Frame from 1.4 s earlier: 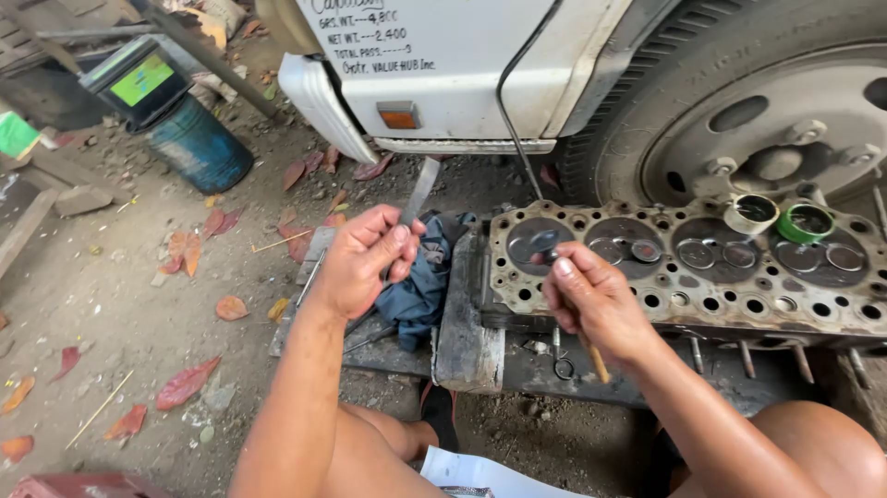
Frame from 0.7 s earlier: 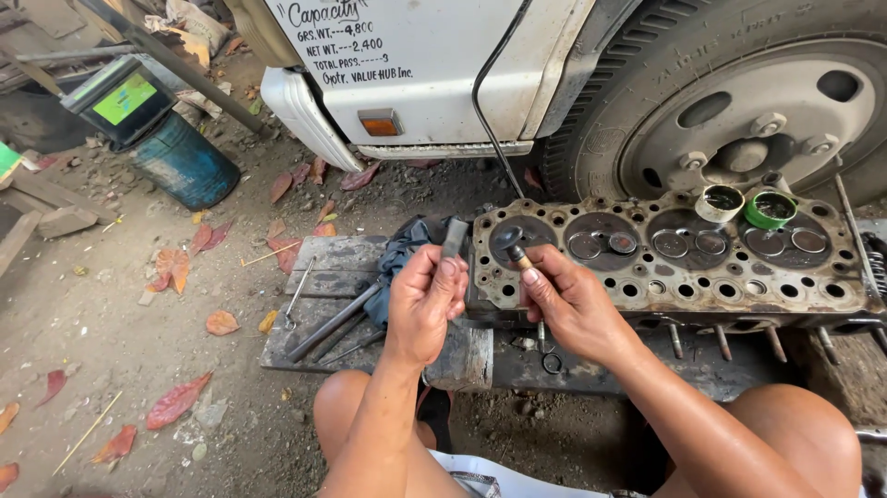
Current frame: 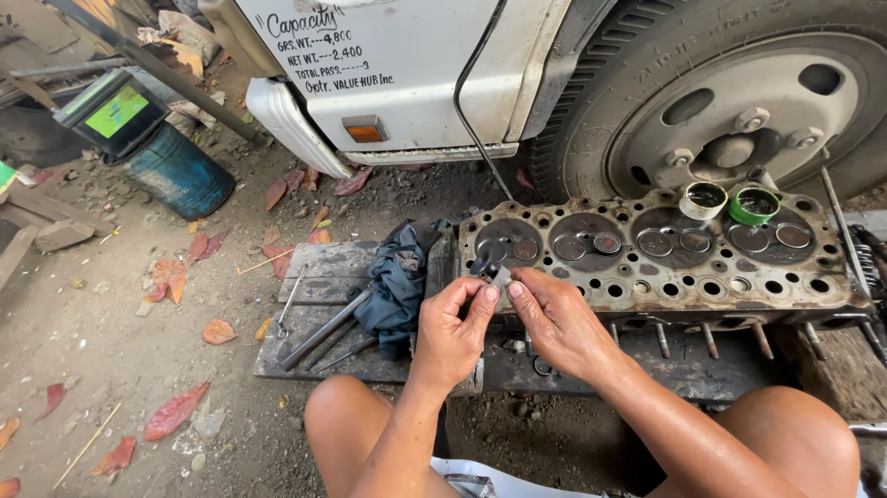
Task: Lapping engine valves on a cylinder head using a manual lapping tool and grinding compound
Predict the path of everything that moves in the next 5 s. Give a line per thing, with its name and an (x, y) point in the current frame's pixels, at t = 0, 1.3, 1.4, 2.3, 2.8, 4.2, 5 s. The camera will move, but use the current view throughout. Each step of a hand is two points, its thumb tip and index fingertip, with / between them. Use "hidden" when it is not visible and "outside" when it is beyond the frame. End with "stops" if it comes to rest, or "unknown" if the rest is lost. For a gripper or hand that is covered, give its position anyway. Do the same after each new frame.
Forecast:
wooden valve lapping stick with black suction cup: (524, 304) (520, 331) (519, 332) (533, 350) (551, 386) (590, 319) (591, 331)
dark gray rubber strip: (495, 282) (493, 316) (492, 316) (485, 340) (470, 349) (514, 335) (518, 344)
left hand: (495, 290)/(498, 308) (494, 322)/(490, 326) (493, 322)/(489, 334) (460, 334)/(456, 332) (429, 329)/(423, 323) (528, 365)/(523, 307) (512, 366)/(521, 392)
right hand: (516, 282)/(503, 295) (509, 308)/(514, 336) (505, 309)/(505, 316) (523, 319)/(524, 345) (539, 326)/(532, 364) (542, 310)/(525, 276) (541, 309)/(545, 310)

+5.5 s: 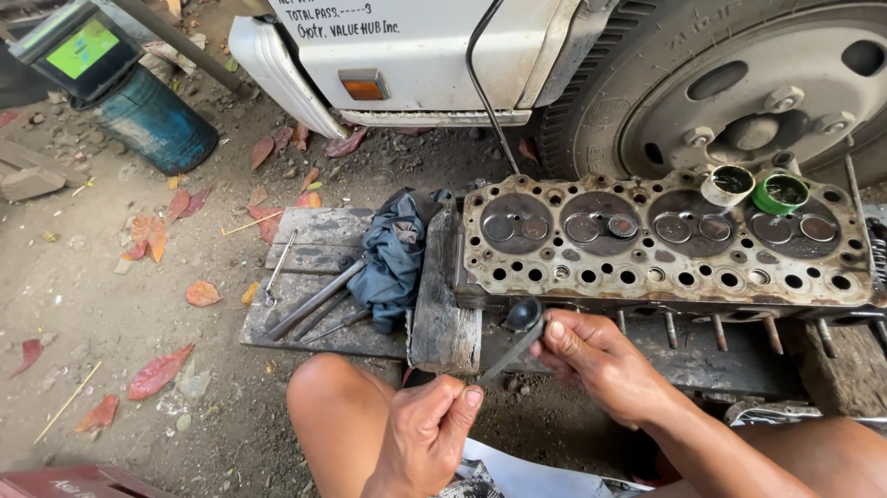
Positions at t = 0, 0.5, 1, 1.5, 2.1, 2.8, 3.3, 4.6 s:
wooden valve lapping stick with black suction cup: (565, 353) (567, 396) (564, 390) (600, 316) (610, 338) (607, 337) (588, 379) (596, 333)
dark gray rubber strip: (504, 360) (483, 351) (443, 267) (521, 328) (524, 407) (541, 340) (510, 345) (503, 331)
left hand: (477, 393)/(464, 417) (471, 350)/(469, 364) (529, 325)/(501, 328) (534, 340)/(544, 324) (511, 303)/(518, 329) (535, 389)/(519, 420) (487, 362)/(470, 388) (514, 348)/(511, 300)
right hand: (549, 328)/(540, 359) (545, 371)/(537, 402) (516, 377)/(532, 407) (556, 308)/(532, 272) (542, 332)/(543, 323) (552, 310)/(572, 330) (560, 334)/(540, 359) (544, 318)/(532, 286)

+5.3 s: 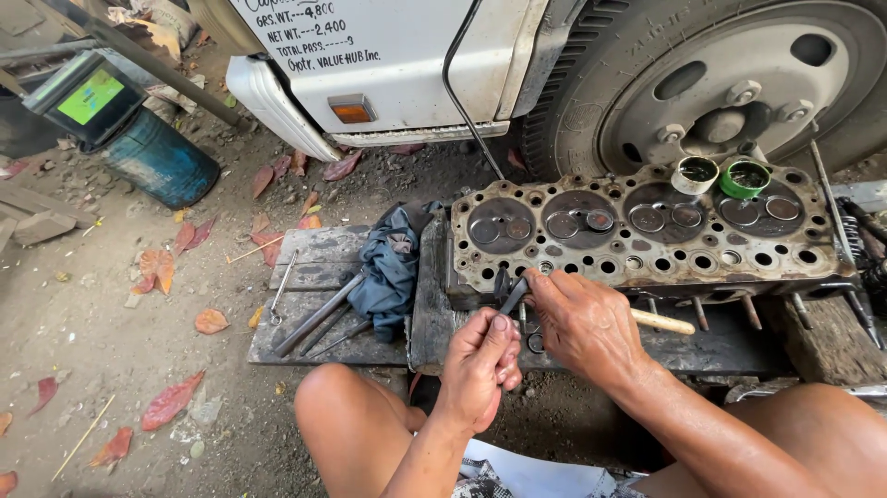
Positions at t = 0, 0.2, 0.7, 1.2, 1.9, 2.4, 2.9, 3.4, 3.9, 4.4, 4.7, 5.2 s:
wooden valve lapping stick with black suction cup: (596, 307) (599, 305) (601, 321) (581, 350) (559, 389) (577, 330) (585, 326) (579, 328) (567, 347) (552, 368) (538, 369) (531, 377)
dark gray rubber strip: (510, 302) (520, 308) (522, 344) (528, 318) (515, 329) (496, 348) (498, 345) (506, 349) (480, 352) (463, 331) (460, 325) (470, 288)
left hand: (503, 322)/(511, 339) (522, 337)/(531, 358) (513, 399)/(508, 436) (463, 407)/(449, 447) (526, 281)/(489, 270) (477, 354)/(500, 340) (503, 362)/(501, 369) (507, 377)/(513, 383) (469, 375)/(483, 364) (433, 284)/(449, 286) (425, 275)/(445, 275) (436, 259)/(454, 252)
right hand: (541, 298)/(533, 273) (539, 295)/(538, 273) (546, 302)/(557, 305) (548, 319)/(539, 348) (522, 385)/(522, 413) (532, 326)/(517, 301) (530, 328)/(515, 300) (529, 334)/(509, 303) (525, 365)/(496, 330) (499, 379)/(486, 363) (498, 386)/(492, 364) (519, 343)/(500, 361)

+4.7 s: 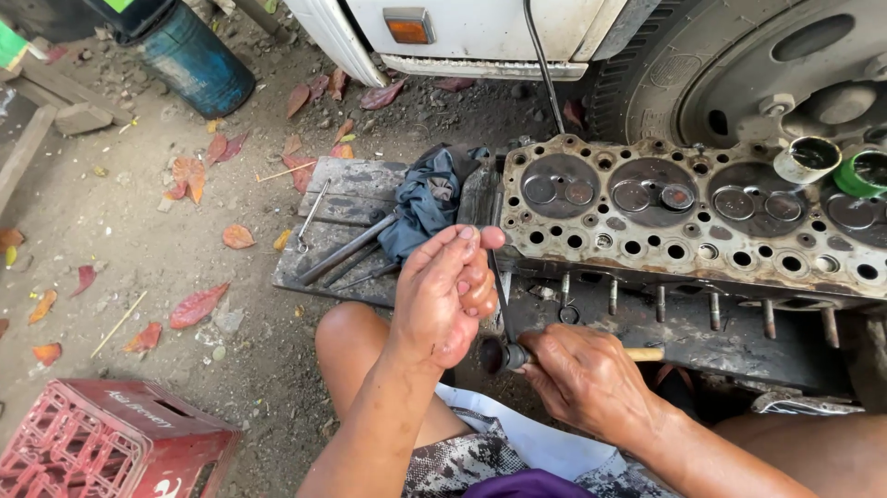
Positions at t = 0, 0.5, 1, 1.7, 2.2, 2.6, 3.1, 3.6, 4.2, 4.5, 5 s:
wooden valve lapping stick with black suction cup: (575, 356) (569, 365) (591, 360) (601, 357) (626, 315) (631, 315) (626, 317) (612, 330) (579, 377) (581, 376) (582, 421)
dark gray rubber strip: (499, 297) (514, 257) (509, 276) (511, 292) (531, 312) (542, 311) (526, 345) (521, 362) (513, 364) (513, 367) (504, 349)
left hand: (467, 235)/(490, 239) (481, 219)/(502, 214) (461, 258)/(465, 279) (487, 219)/(488, 255) (514, 348)/(504, 354) (530, 342)/(533, 358) (491, 399)/(493, 402) (495, 430)/(500, 442) (478, 419)/(468, 428) (478, 424)/(467, 437) (461, 325)/(457, 337)
right hand: (527, 366)/(524, 342) (562, 326)/(536, 341) (581, 302)/(563, 328) (543, 363)/(565, 362) (562, 296)/(567, 281) (571, 304)/(559, 270) (566, 317)/(574, 307) (555, 324)/(567, 327) (552, 335)/(545, 360) (557, 326)/(549, 352) (574, 371)/(572, 405)

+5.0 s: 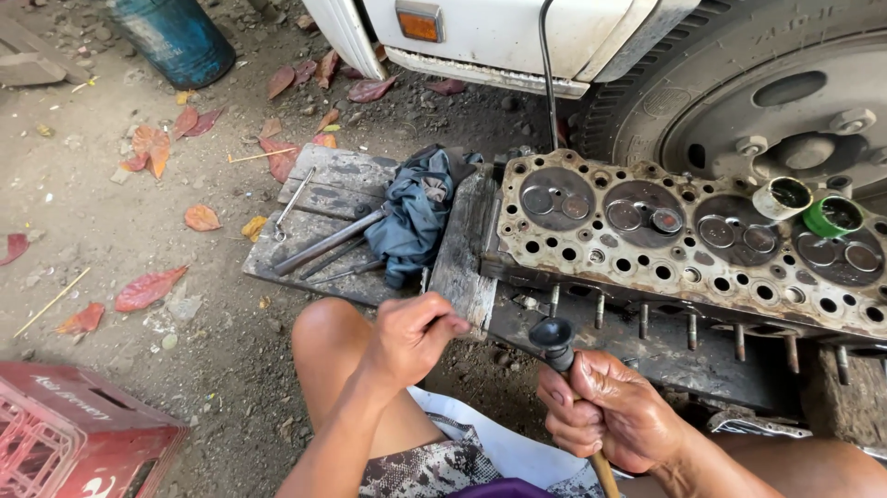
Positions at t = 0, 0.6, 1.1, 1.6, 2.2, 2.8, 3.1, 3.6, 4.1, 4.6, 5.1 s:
wooden valve lapping stick with black suction cup: (582, 415) (566, 384) (599, 331) (595, 338) (596, 333) (576, 392) (561, 424) (582, 340) (595, 326) (599, 326) (573, 359)
dark gray rubber strip: (506, 343) (525, 336) (531, 323) (539, 303) (553, 334) (517, 337) (524, 346) (537, 302) (526, 317) (536, 329) (501, 355)
left hand: (464, 318)/(460, 328) (543, 323)/(523, 313) (547, 343)/(544, 318) (516, 293)/(519, 322) (541, 387)/(520, 418) (505, 345)/(496, 365) (534, 325)/(521, 325) (548, 370)/(501, 351) (514, 333)/(519, 353) (522, 361)/(525, 386) (466, 390)/(463, 411)
right hand: (578, 366)/(573, 399) (527, 376)/(504, 379) (558, 327)/(544, 282) (553, 330)/(557, 326) (564, 313)/(573, 333) (559, 329)/(533, 358) (529, 381)/(526, 419) (551, 336)/(545, 330) (557, 319)/(542, 285) (555, 315)/(548, 289) (546, 329)/(532, 352)

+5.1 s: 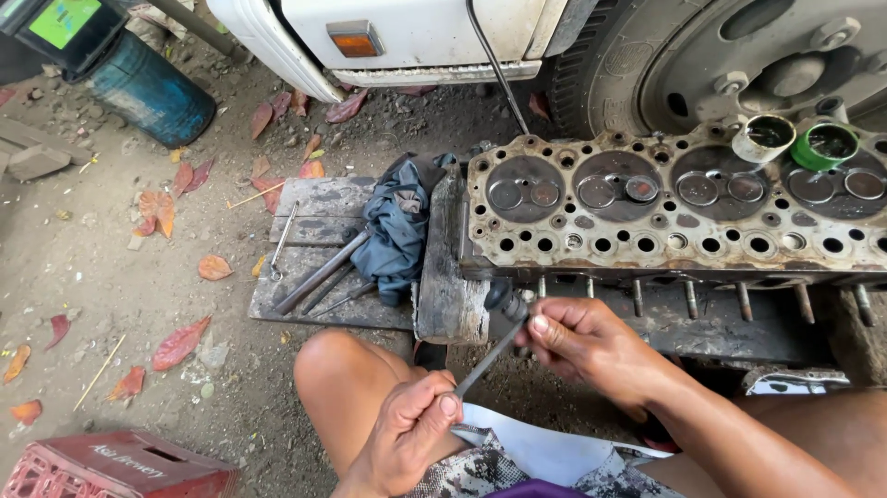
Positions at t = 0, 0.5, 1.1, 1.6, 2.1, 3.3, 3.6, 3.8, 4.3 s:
wooden valve lapping stick with black suction cup: (565, 349) (546, 349) (567, 316) (559, 318) (557, 331) (555, 355) (563, 333) (557, 331) (559, 322)
dark gray rubber strip: (488, 360) (486, 341) (497, 350) (494, 350) (485, 351) (475, 322) (503, 321) stops
left hand: (456, 403)/(459, 423) (465, 361)/(470, 377) (488, 399)/(490, 413) (489, 391)/(496, 406) (460, 333)/(481, 353) (449, 317)/(451, 336) (476, 341)/(469, 355) (486, 346)/(482, 366) (505, 335)/(508, 337)
right hand: (532, 323)/(524, 348) (516, 339)/(514, 349) (524, 322)/(514, 300) (513, 325)/(503, 299) (504, 350)/(513, 338) (524, 335)/(537, 362) (539, 311)/(535, 337) (532, 307)/(542, 338) (510, 317)/(535, 332)

